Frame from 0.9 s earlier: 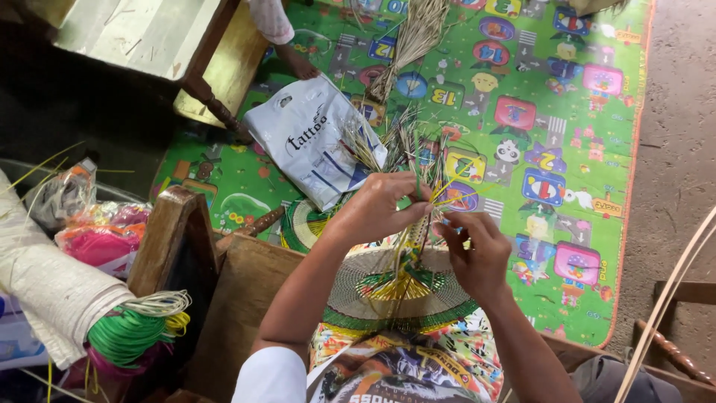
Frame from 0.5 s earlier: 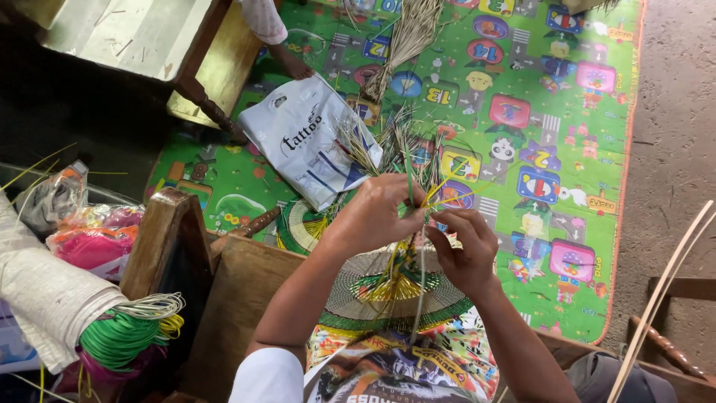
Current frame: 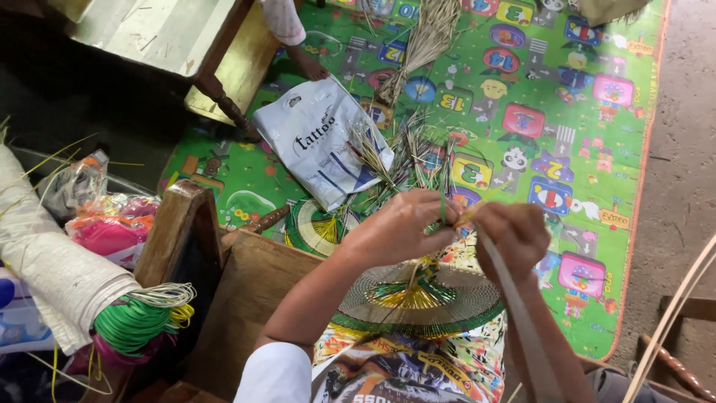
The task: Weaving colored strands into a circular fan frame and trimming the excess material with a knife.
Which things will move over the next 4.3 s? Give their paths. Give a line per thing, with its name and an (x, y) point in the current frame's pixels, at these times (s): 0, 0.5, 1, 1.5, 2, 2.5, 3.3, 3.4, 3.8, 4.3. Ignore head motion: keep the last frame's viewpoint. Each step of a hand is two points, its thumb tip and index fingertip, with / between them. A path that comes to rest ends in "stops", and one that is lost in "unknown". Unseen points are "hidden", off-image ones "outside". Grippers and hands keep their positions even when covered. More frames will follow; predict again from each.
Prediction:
round woven fan with green and yellow trim: (414, 294) (420, 293) (471, 259) (470, 295) (464, 293) stops
long thin pale weaving strip: (517, 308) (453, 253) (578, 140) (561, 157) (518, 206) (496, 226) (489, 129) (501, 124) (506, 135) (493, 160)
left hand: (452, 229)/(448, 229) (473, 220)/(462, 216) (490, 228)/(475, 235) (489, 253)/(476, 260) (489, 248)/(482, 248) (484, 246)/(482, 238) (519, 233)/(520, 244) (536, 237)/(530, 248) (496, 248)/(499, 244) (468, 263)/(479, 260)
right hand: (469, 212)/(469, 219) (494, 215)/(472, 207) (489, 243)/(486, 227) (484, 259)/(479, 250) (481, 257)/(477, 247) (492, 256)/(484, 254) (484, 263)/(475, 256) (486, 264)/(474, 252) (492, 258)/(480, 249) (496, 256)/(491, 260)

